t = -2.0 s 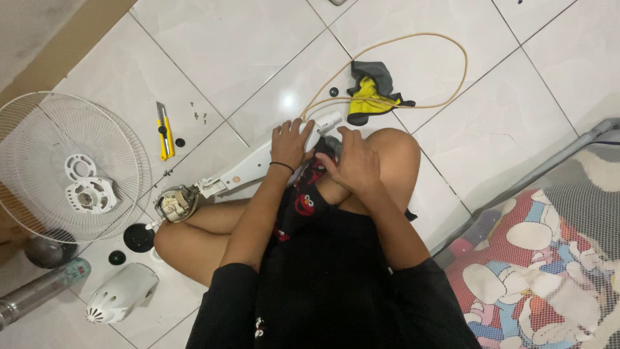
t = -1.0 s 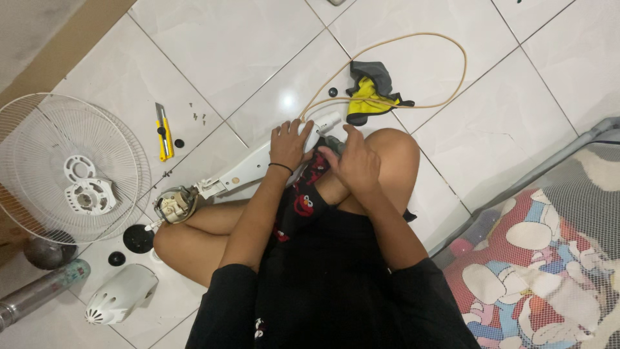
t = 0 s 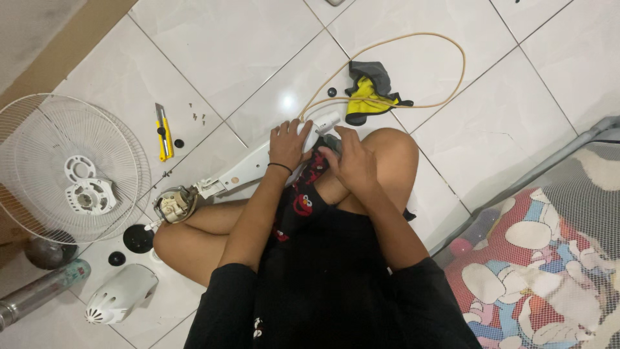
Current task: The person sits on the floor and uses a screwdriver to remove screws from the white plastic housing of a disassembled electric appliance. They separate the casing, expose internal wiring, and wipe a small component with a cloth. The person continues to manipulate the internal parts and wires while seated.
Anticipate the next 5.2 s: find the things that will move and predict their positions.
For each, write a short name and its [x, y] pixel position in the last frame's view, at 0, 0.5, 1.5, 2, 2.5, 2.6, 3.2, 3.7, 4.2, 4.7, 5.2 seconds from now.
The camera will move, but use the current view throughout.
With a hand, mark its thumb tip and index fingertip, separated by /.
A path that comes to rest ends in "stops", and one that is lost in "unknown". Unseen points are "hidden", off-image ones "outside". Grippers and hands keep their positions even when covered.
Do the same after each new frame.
green-handled screwdriver: [330, 142] [330, 143] [336, 145] [328, 143] [331, 144] [333, 144] [333, 128] [332, 123] [324, 128] stops
white plastic cover panel: [263, 164] [263, 164] [263, 164] [263, 164] [263, 164] [263, 164] [262, 163] [265, 158] [272, 154] [267, 156] [267, 156]
small metal screw: hidden hidden hidden hidden hidden hidden hidden hidden hidden [271, 130] [202, 117]
left hand: [313, 153]/[312, 117] [313, 151]/[312, 116] [314, 151]/[313, 115] [313, 151]/[312, 115] [313, 151]/[313, 115] [312, 151]/[313, 116] [315, 154]/[291, 106] [302, 151]/[283, 119] [264, 129]/[252, 108] [262, 126]/[262, 125] [189, 113]/[186, 113]
right hand: [323, 150]/[338, 129] [335, 157]/[329, 141] [339, 145]/[348, 144] [328, 154]/[329, 140] [331, 155]/[338, 143] [334, 155]/[341, 143] [343, 129]/[357, 123] [343, 118]/[355, 115] [333, 123]/[343, 120] [321, 126]/[330, 121] [315, 119]/[326, 114]

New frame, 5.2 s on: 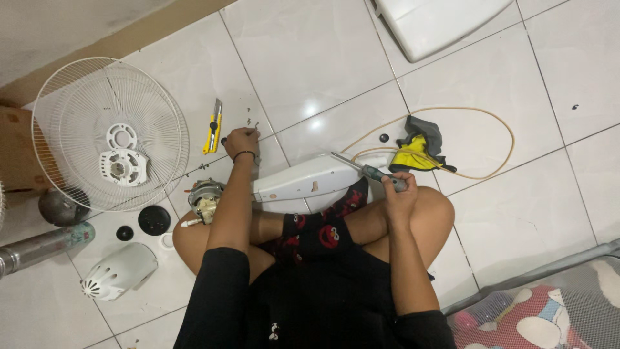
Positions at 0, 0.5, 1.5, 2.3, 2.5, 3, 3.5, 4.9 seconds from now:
green-handled screwdriver: [368, 172] [378, 165] [338, 125] [325, 130] stops
white fan housing with motor: [286, 184] [286, 184] [280, 191] [273, 193] [275, 193] [278, 186] [282, 183] [283, 179]
white plastic cover panel: [310, 181] [310, 181] [310, 182] [302, 190] [303, 191] [388, 152] [404, 134] [352, 100]
left hand: [261, 126]/[257, 125] [271, 148]/[260, 142] [255, 200]/[258, 180] [239, 199]/[240, 186] [242, 199]/[241, 186] [244, 194]/[249, 181] [253, 187]/[258, 176] [260, 182]/[267, 169]
right hand: [383, 170]/[394, 168] [385, 167]/[400, 164] [339, 147]/[343, 135] [264, 213]/[251, 188] [268, 215]/[254, 189] [356, 171]/[376, 143] [428, 141]/[428, 130] [355, 176]/[354, 171]

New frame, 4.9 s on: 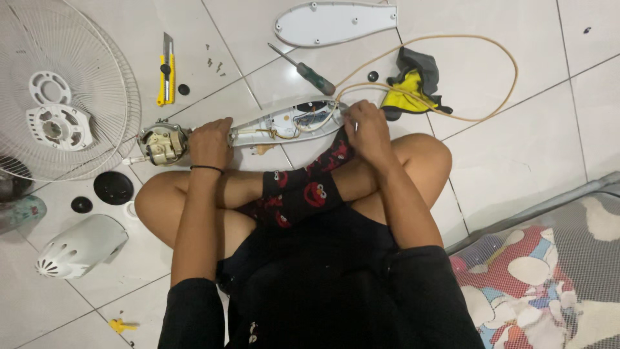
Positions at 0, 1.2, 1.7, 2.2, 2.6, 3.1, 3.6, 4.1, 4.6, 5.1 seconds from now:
white fan housing with motor: [257, 130] [260, 131] [259, 131] [262, 129] [258, 133] [255, 129] [255, 127] [253, 128] [252, 120] [255, 117]
yellow and gray cloth: [413, 85] [413, 85] [413, 85] [413, 85] [413, 85] [409, 84] [394, 70] [373, 76] [370, 65] [371, 70]
left hand: [227, 132]/[234, 116] [232, 142]/[235, 117] [229, 139]/[234, 118] [233, 139]/[236, 114] [230, 140]/[233, 117] [248, 144]/[230, 119] [246, 141]/[230, 115] [240, 142]/[230, 117] [242, 137]/[229, 117] [244, 136]/[233, 115]
right hand: [342, 118]/[340, 111] [319, 111]/[320, 103] [406, 76]/[409, 72] [358, 111]/[361, 104] [338, 95]/[341, 90] [411, 80]/[438, 61] [398, 83]/[405, 82] [338, 102]/[326, 80] [338, 88]/[338, 85] [352, 100]/[334, 85]

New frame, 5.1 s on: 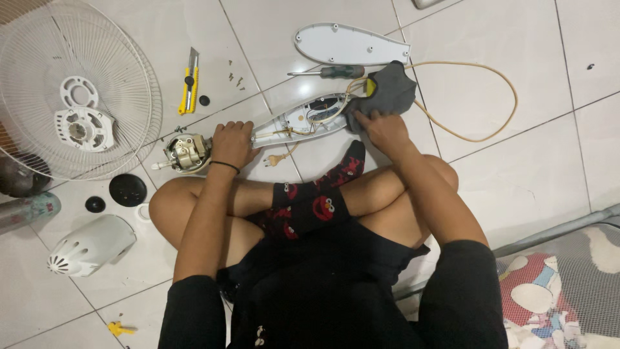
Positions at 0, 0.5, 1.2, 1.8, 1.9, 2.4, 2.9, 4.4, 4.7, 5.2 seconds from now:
white fan housing with motor: [273, 131] [274, 130] [275, 135] [271, 144] [272, 145] [273, 145] [273, 140] [263, 138] [266, 140] [267, 142]
yellow and gray cloth: [385, 93] [384, 86] [317, 147] [307, 149] [317, 146] [412, 114] [406, 120] stops
left hand: [262, 148]/[253, 128] [261, 147]/[251, 128] [260, 151]/[250, 132] [254, 157]/[248, 136] [245, 152]/[244, 122] [244, 143]/[229, 106] [238, 170]/[240, 160] [233, 145]/[227, 134] [247, 160]/[233, 159] [303, 143]/[299, 139]
right hand: [367, 120]/[350, 106] [355, 105]/[359, 110] [311, 139]/[315, 133] [301, 157]/[287, 138] [316, 143]/[314, 132] [344, 141]/[347, 93] [318, 145]/[298, 103] [310, 132]/[300, 107] [312, 120]/[311, 109] [318, 125]/[317, 109]

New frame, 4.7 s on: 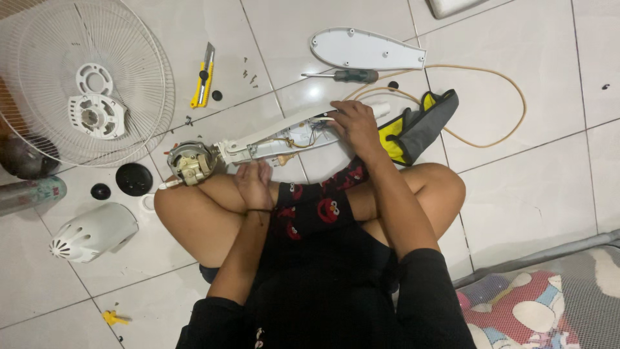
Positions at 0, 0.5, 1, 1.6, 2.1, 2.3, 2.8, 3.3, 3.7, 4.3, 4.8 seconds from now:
white fan housing with motor: [277, 138] [278, 140] [281, 138] [278, 138] [279, 137] [278, 135] [277, 137] [282, 138] [284, 139] [288, 137] [290, 137]
left hand: [256, 156]/[242, 155] [314, 143]/[309, 140] [302, 127]/[304, 121] [299, 123]/[304, 119] [300, 128]/[307, 120] [301, 127]/[303, 113] [300, 121]/[299, 106] [303, 121]/[303, 106] stops
right hand: [325, 121]/[325, 110] [330, 126]/[331, 110] [330, 123]/[325, 117] [315, 123]/[314, 115] [309, 120]/[310, 112] [310, 118]/[311, 113] [343, 124]/[349, 117] [329, 116]/[328, 114] [332, 123]/[329, 107] [340, 126]/[329, 106] [350, 129]/[345, 125]

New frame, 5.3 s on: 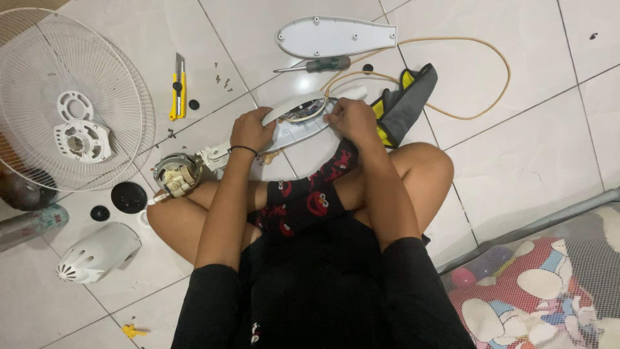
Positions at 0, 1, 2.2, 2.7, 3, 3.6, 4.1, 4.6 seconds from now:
green-handled screwdriver: [313, 66] [313, 66] [340, 78] [314, 151] [312, 147] [310, 146] [310, 146] [304, 146]
left hand: [278, 118]/[275, 106] [288, 110]/[268, 112] [281, 114]/[262, 115] stops
right hand: [321, 116]/[333, 113] [309, 92]/[310, 88] [332, 100]/[339, 79] [313, 167]/[319, 154] [309, 163]/[315, 151] [305, 162]/[311, 150] [306, 162]/[313, 151] [294, 166]/[295, 151]

